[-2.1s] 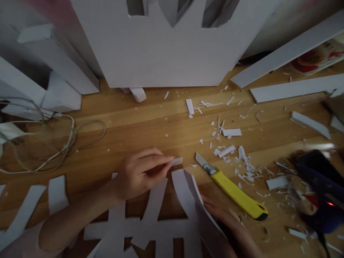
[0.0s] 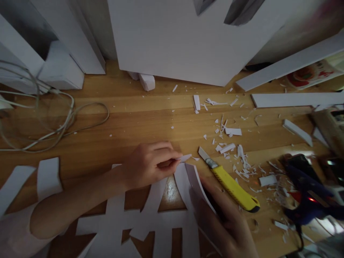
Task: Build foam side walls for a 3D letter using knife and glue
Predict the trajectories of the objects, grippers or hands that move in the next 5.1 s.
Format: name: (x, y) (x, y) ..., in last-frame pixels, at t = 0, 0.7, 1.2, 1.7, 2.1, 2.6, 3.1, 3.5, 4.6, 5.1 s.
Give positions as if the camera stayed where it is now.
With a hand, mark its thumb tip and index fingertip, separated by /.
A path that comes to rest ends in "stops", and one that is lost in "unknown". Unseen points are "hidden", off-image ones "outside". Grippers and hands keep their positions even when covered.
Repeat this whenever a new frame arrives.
small white foam rectangle: (184, 158) (188, 161) (186, 164) (187, 166) (187, 163) (188, 164) (189, 165) (192, 167) (198, 187) (209, 194)
curved white foam letter stroke with side wall: (196, 197) (197, 198) (197, 197) (195, 198) (195, 195) (195, 192) (195, 190) (198, 193) hidden (211, 223)
left hand: (179, 159)/(185, 159) (181, 164)/(186, 164) (181, 165)/(186, 166) (181, 167)/(189, 166) (178, 170)/(186, 164) unknown

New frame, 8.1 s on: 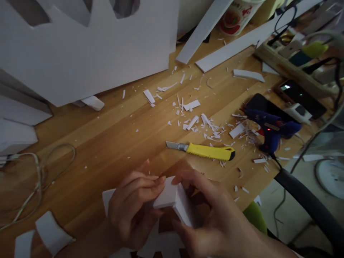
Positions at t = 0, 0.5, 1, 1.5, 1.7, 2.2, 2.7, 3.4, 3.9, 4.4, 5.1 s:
small white foam rectangle: (167, 193) (166, 192) (166, 189) (170, 179) (173, 180) (170, 184) (173, 185) (171, 183) stops
curved white foam letter stroke with side wall: (187, 214) (190, 218) (203, 232) (204, 228) (204, 231) (195, 238) (197, 233) (194, 234) (194, 229) stops
left hand: (160, 215)/(168, 190) (158, 207)/(165, 190) (166, 207)/(168, 189) (173, 205)/(171, 188) (173, 202)/(171, 188) (163, 201)/(168, 183) (159, 203)/(160, 191) (161, 197)/(160, 191) (162, 193)/(158, 185) (161, 190)/(157, 183) (162, 190)/(165, 190)
right hand: (171, 231)/(171, 190) (170, 231)/(170, 190) (171, 222)/(173, 188) (174, 191)/(177, 178) (177, 194)/(178, 179) (174, 199)/(174, 184) (176, 198)/(178, 180) (174, 199)/(174, 183) (175, 195)/(173, 181) stops

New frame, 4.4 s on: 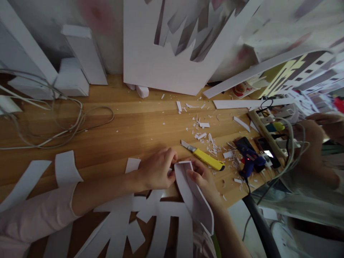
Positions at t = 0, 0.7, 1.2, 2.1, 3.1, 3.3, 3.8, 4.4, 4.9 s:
left hand: (171, 170)/(175, 162) (181, 164)/(179, 168) (177, 165)/(174, 172) (181, 165)/(179, 169) (175, 173)/(177, 169) (178, 176)/(177, 168) (179, 190)/(178, 165) (172, 173)/(175, 164) (165, 168)/(174, 160)

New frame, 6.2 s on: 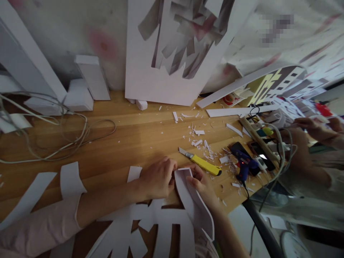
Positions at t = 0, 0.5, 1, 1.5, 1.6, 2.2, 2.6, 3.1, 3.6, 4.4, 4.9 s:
left hand: (169, 179)/(175, 171) (175, 181)/(171, 182) (174, 179)/(171, 181) (174, 179)/(171, 180) (175, 179)/(171, 181) (174, 178)/(170, 183) stops

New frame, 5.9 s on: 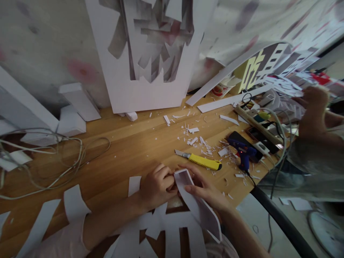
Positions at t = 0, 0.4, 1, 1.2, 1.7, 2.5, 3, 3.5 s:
small white foam rectangle: (181, 171) (181, 171) (181, 170) (181, 170) (173, 153) (164, 146) (160, 147) (161, 145)
curved white foam letter stroke with side wall: (199, 205) (198, 204) (197, 204) (198, 204) (190, 182) (180, 170) (175, 170) (176, 168)
left hand: (174, 182)/(168, 191) (175, 183)/(168, 191) (175, 183)/(168, 191) (175, 183)/(167, 191) (167, 166)/(160, 173) (165, 164)/(155, 148) (184, 171)/(154, 146) (187, 165)/(161, 147)
right hand: (185, 188)/(180, 167) (183, 189)/(180, 170) (183, 189)/(180, 172) (184, 189)/(180, 172) (175, 169)/(172, 156) (171, 160)/(165, 148) (160, 150)/(158, 147) (161, 148)/(158, 146)

